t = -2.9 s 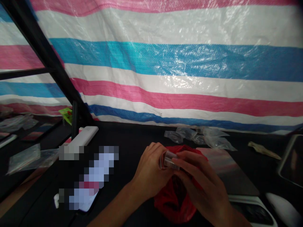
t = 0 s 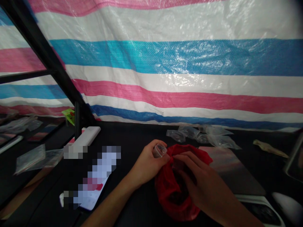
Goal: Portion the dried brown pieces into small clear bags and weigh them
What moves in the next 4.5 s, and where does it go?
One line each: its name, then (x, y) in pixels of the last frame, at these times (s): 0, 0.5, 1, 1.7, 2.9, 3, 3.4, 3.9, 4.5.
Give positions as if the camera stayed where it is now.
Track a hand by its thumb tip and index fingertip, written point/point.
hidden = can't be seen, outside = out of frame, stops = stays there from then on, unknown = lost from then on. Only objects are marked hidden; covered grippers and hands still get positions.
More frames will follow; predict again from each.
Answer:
small clear zip bag of brown pieces: (160, 151) (160, 150) (161, 151) (161, 155) (166, 159) (168, 163) (170, 167) (167, 163) (169, 162)
left hand: (171, 157)/(168, 148) (171, 157)/(167, 149) (175, 156)/(169, 149) (161, 157)/(165, 151) (170, 163)/(172, 154) (173, 169)/(174, 157) (179, 173)/(179, 161) (174, 167)/(172, 160) (182, 168)/(173, 159)
right hand: (182, 168)/(170, 158) (182, 166)/(172, 155) (184, 167)/(173, 157) (193, 166)/(178, 156) (183, 166)/(176, 152) (181, 169)/(171, 156) (181, 174)/(169, 158) (177, 169)/(173, 157) (186, 167)/(180, 156)

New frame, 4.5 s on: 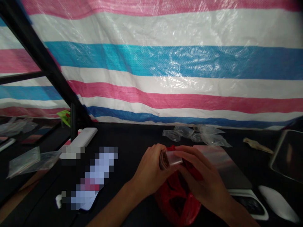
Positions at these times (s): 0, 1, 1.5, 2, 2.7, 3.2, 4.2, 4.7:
small clear plastic scoop cup: (174, 158) (181, 169) (180, 165) (180, 167) (179, 161) (177, 156) (180, 155) (177, 153)
small clear zip bag of brown pieces: (164, 160) (153, 153) (168, 191) (164, 171) (162, 166) (153, 154) (162, 161) (170, 162)
red plastic bag of dried brown pieces: (178, 188) (177, 183) (178, 177) (179, 168) (176, 164) (180, 166) stops
left hand: (176, 166)/(168, 157) (156, 147)/(152, 149) (174, 206)/(172, 188) (175, 183)/(169, 171) (168, 168)/(164, 165) (166, 154)/(160, 152) (169, 160)/(167, 155) (174, 171)/(172, 147)
right hand: (180, 164)/(174, 154) (190, 173)/(179, 172) (194, 170)/(176, 163) (190, 168)/(175, 165) (185, 168)/(176, 162) (182, 161)/(176, 153) (186, 159)/(180, 152) (182, 169)/(178, 168)

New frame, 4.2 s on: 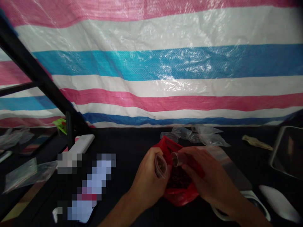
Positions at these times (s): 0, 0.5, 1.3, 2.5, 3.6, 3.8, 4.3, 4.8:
small clear plastic scoop cup: (178, 159) (175, 156) (170, 152) stops
small clear zip bag of brown pieces: (160, 166) (168, 167) (222, 166) (219, 159) (192, 157) (207, 157) (213, 159) (213, 159)
red plastic bag of dried brown pieces: (178, 172) (178, 172) (167, 157) (171, 165) (167, 165) (168, 166) stops
left hand: (167, 164)/(165, 159) (173, 175)/(170, 152) (172, 172)/(170, 159) (160, 161)/(161, 142) (148, 154)/(151, 148) (147, 151)/(149, 145) (143, 147)/(144, 142) (141, 147)/(142, 142)
right hand: (184, 163)/(178, 156) (180, 174)/(176, 173) (215, 142)/(207, 137) (215, 165)/(207, 149) (191, 159)/(182, 148) (212, 160)/(198, 145) (225, 164)/(205, 139) (207, 162)/(204, 138)

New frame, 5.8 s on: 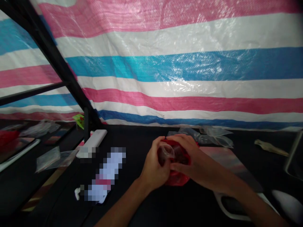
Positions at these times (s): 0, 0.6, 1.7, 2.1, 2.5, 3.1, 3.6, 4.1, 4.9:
small clear zip bag of brown pieces: (167, 153) (163, 150) (167, 151) (174, 153) (230, 171) (233, 173) (231, 172) (223, 163) (190, 157)
left hand: (170, 158)/(167, 139) (168, 152)/(162, 136) (171, 156)/(165, 139) (180, 165)/(170, 142) (162, 150)/(160, 137) (147, 138)/(148, 132) stops
right hand: (171, 161)/(167, 139) (183, 153)/(175, 146) (177, 160)/(173, 149) (186, 149)/(184, 152) (219, 153)/(219, 155) (230, 147)/(229, 152) (222, 160)/(227, 156) (219, 169)/(217, 155) (193, 161)/(177, 143)

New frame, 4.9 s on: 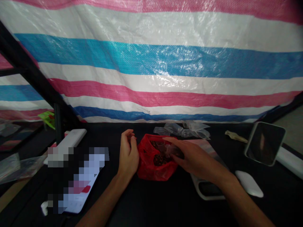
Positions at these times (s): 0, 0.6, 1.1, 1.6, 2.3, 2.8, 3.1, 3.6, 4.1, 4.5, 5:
small clear zip bag of brown pieces: (173, 151) (196, 146) (195, 147) (183, 146) (187, 144) (198, 146) (185, 137) (161, 151) (159, 152) stops
left hand: (133, 136)/(133, 131) (133, 136)/(134, 132) (146, 145)/(146, 137) (151, 151)/(155, 152) (147, 148)/(150, 152) (136, 137)/(137, 130) (155, 150)/(153, 138) (154, 149)/(163, 145) (156, 148)/(160, 148) stops
right hand: (176, 154)/(162, 138) (194, 149)/(183, 139) (189, 147)/(183, 147) (185, 148)/(173, 146) (182, 143)/(172, 131) (194, 151)/(187, 135) (181, 137)/(184, 127) (167, 145)/(167, 132) (163, 144)/(166, 136) (164, 143)/(169, 135) (165, 142)/(170, 130)

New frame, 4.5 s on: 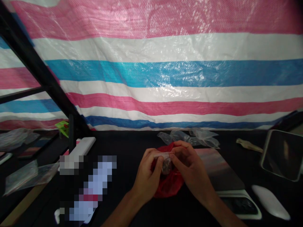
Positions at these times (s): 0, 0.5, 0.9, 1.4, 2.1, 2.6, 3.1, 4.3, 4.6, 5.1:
small clear zip bag of brown pieces: (165, 163) (166, 163) (167, 162) (171, 163) (174, 162) (140, 146) (135, 143) stops
small empty clear zip bag: (165, 137) (165, 137) (165, 137) (165, 137) (165, 137) (165, 137) (165, 137) (151, 167) (164, 173) (160, 169)
red plastic bag of dried brown pieces: (167, 172) (167, 172) (167, 172) (167, 172) (167, 172) (167, 172) (167, 172) (167, 172) (167, 168) (169, 164)
left hand: (161, 156)/(166, 158) (162, 156)/(166, 157) (163, 157)/(168, 159) (168, 161)/(174, 161) (168, 162)/(169, 166) (132, 139)/(133, 141) (146, 148)/(151, 141) (154, 158)/(154, 163) (172, 184)/(170, 165) (162, 170)/(163, 167)
right hand: (170, 153)/(175, 144) (171, 151)/(176, 139) (172, 154)/(176, 142) (172, 154)/(174, 143) (169, 160)/(168, 147) (183, 146)/(178, 139) (172, 145)/(168, 144) (175, 162)/(173, 162) (180, 162)/(174, 155) (183, 166)/(174, 157)

